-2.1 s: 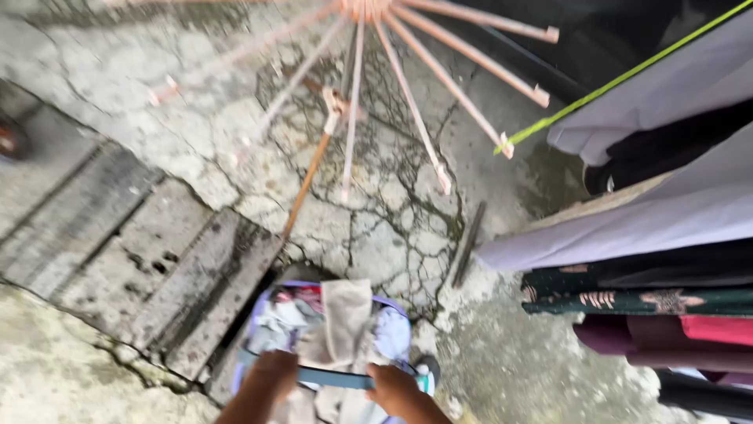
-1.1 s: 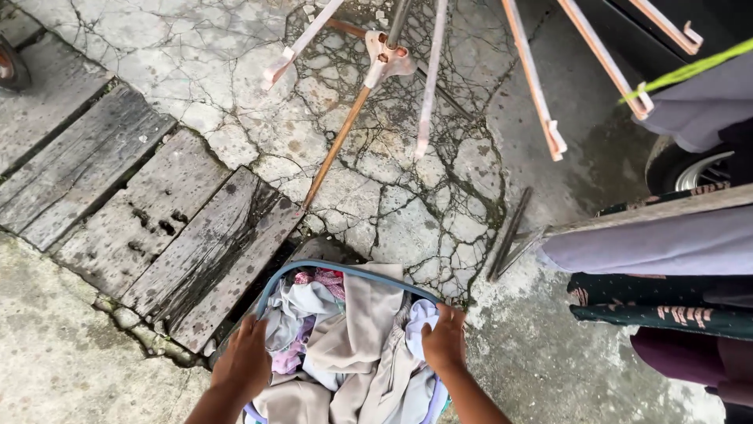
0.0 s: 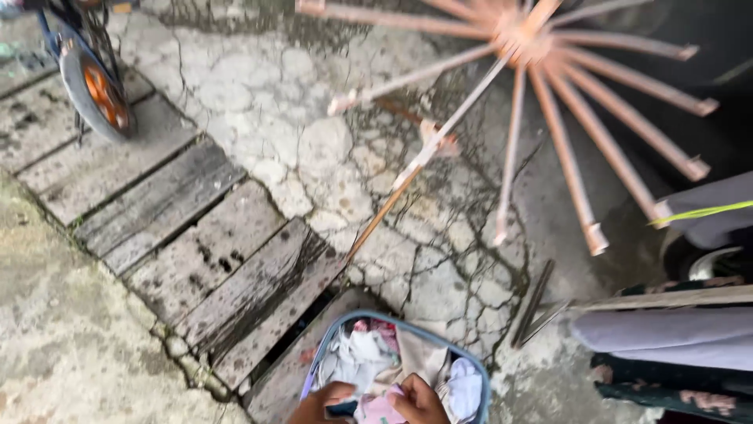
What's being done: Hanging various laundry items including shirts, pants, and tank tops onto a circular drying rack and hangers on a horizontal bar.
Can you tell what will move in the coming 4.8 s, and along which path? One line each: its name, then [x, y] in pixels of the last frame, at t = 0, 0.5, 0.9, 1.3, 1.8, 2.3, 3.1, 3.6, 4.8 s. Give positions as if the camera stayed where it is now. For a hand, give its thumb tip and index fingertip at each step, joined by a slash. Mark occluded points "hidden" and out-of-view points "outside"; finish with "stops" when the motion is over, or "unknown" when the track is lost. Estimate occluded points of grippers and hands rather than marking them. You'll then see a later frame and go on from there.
small lilac patterned cloth: [379, 408] [391, 370] hidden hidden hidden hidden hidden hidden [365, 392]
left hand: [350, 417]/[352, 386] [361, 383]/[365, 362] unknown
right hand: [392, 396]/[402, 394] [428, 355]/[428, 340] [473, 321]/[450, 319] [591, 263]/[539, 249] outside/[745, 180] outside outside [702, 270]/[613, 242] unknown

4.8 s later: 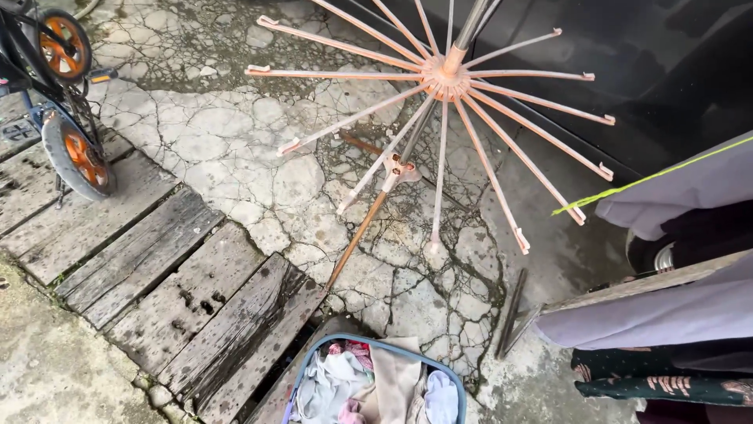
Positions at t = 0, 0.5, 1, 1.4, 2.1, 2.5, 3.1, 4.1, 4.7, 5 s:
small lilac patterned cloth: [351, 412] [392, 378] [443, 336] [525, 302] hidden hidden hidden outside outside outside

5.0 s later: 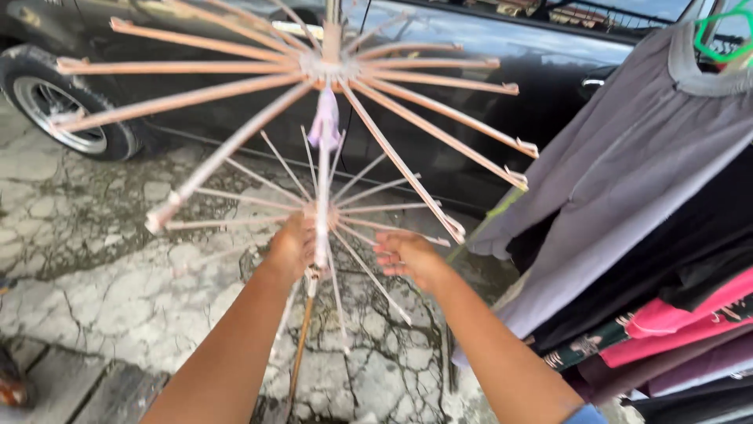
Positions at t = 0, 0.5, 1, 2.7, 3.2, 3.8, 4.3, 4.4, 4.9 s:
white tank top: hidden outside outside [378, 391] [381, 380] [362, 384] [330, 366] [316, 361] [298, 331]
left hand: [302, 208]/[317, 217] [348, 416]/[354, 423] outside [362, 397]/[360, 396] [362, 339]/[367, 332] [352, 374]/[358, 354] [241, 319]/[247, 272] [203, 309]/[225, 263] [198, 235]/[225, 207]
right hand: [385, 239]/[376, 233] outside outside [377, 407]/[377, 384] [441, 372]/[437, 353] [469, 387]/[444, 347] [422, 370]/[389, 306] [402, 346]/[367, 305] [297, 200]/[263, 196]

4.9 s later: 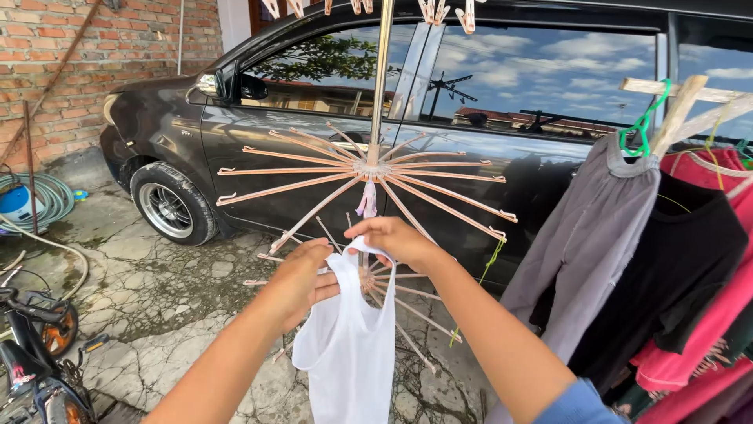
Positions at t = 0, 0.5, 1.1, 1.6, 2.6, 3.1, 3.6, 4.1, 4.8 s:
white tank top: [351, 347] [351, 295] [354, 296] [348, 308] [377, 302] stops
left hand: [326, 247]/[332, 242] [359, 208]/[363, 215] [343, 230]/[353, 237] [362, 276]/[363, 271] outside outside outside outside outside
right hand: [364, 239]/[348, 238] [365, 200]/[355, 203] [360, 214]/[360, 214] [358, 250]/[358, 251] outside outside outside outside outside

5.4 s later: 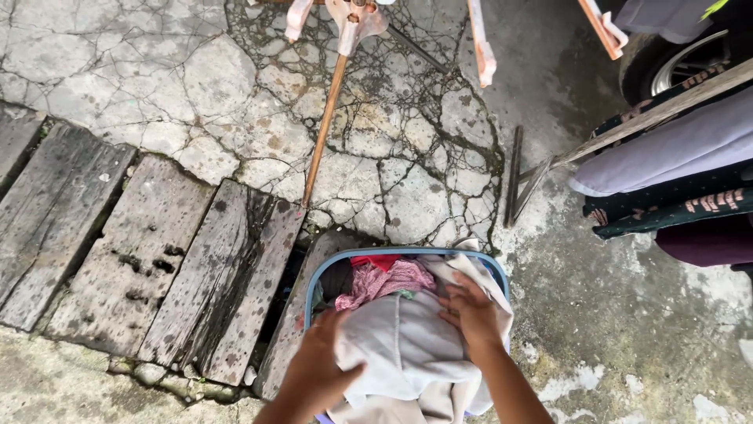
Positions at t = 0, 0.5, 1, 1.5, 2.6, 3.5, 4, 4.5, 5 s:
light grey garment: [402, 342] [389, 323] [390, 304] [388, 289] [361, 271] stops
beige garment: [471, 289] [471, 289] [471, 289] [528, 314] outside stops
left hand: [361, 359]/[345, 309] [367, 296]/[357, 284] [400, 356]/[413, 315] [366, 338]/[380, 311] [400, 357]/[403, 333] unknown
right hand: [459, 297]/[464, 274] [511, 334]/[504, 320] [425, 360]/[445, 340] [446, 309]/[461, 297] [537, 291]/[504, 287] unknown

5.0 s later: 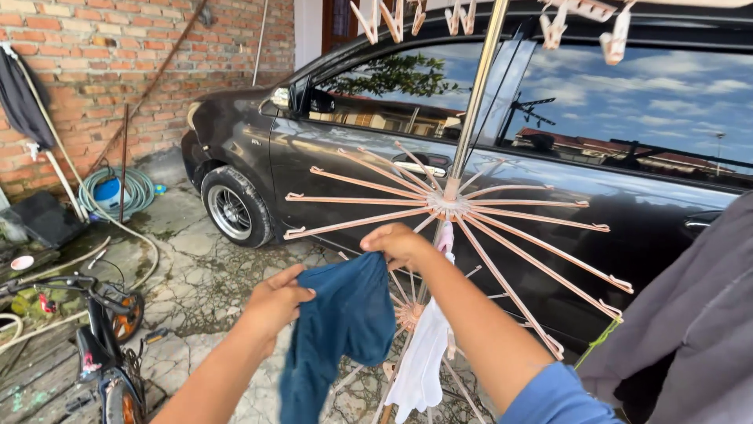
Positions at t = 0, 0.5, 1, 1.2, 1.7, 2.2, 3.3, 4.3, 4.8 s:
dark teal underwear: [337, 324] [380, 304] [390, 277] [392, 275] [415, 306] [415, 306] hidden hidden hidden
left hand: [312, 290]/[301, 267] [367, 271]/[352, 254] [373, 272]/[355, 258] [365, 271]/[351, 256] [403, 289]/[402, 276] outside unknown
right hand: [363, 245]/[361, 242] [403, 232]/[392, 226] [414, 223]/[408, 214] [418, 217]/[412, 211] [444, 269]/[438, 266] outside unknown

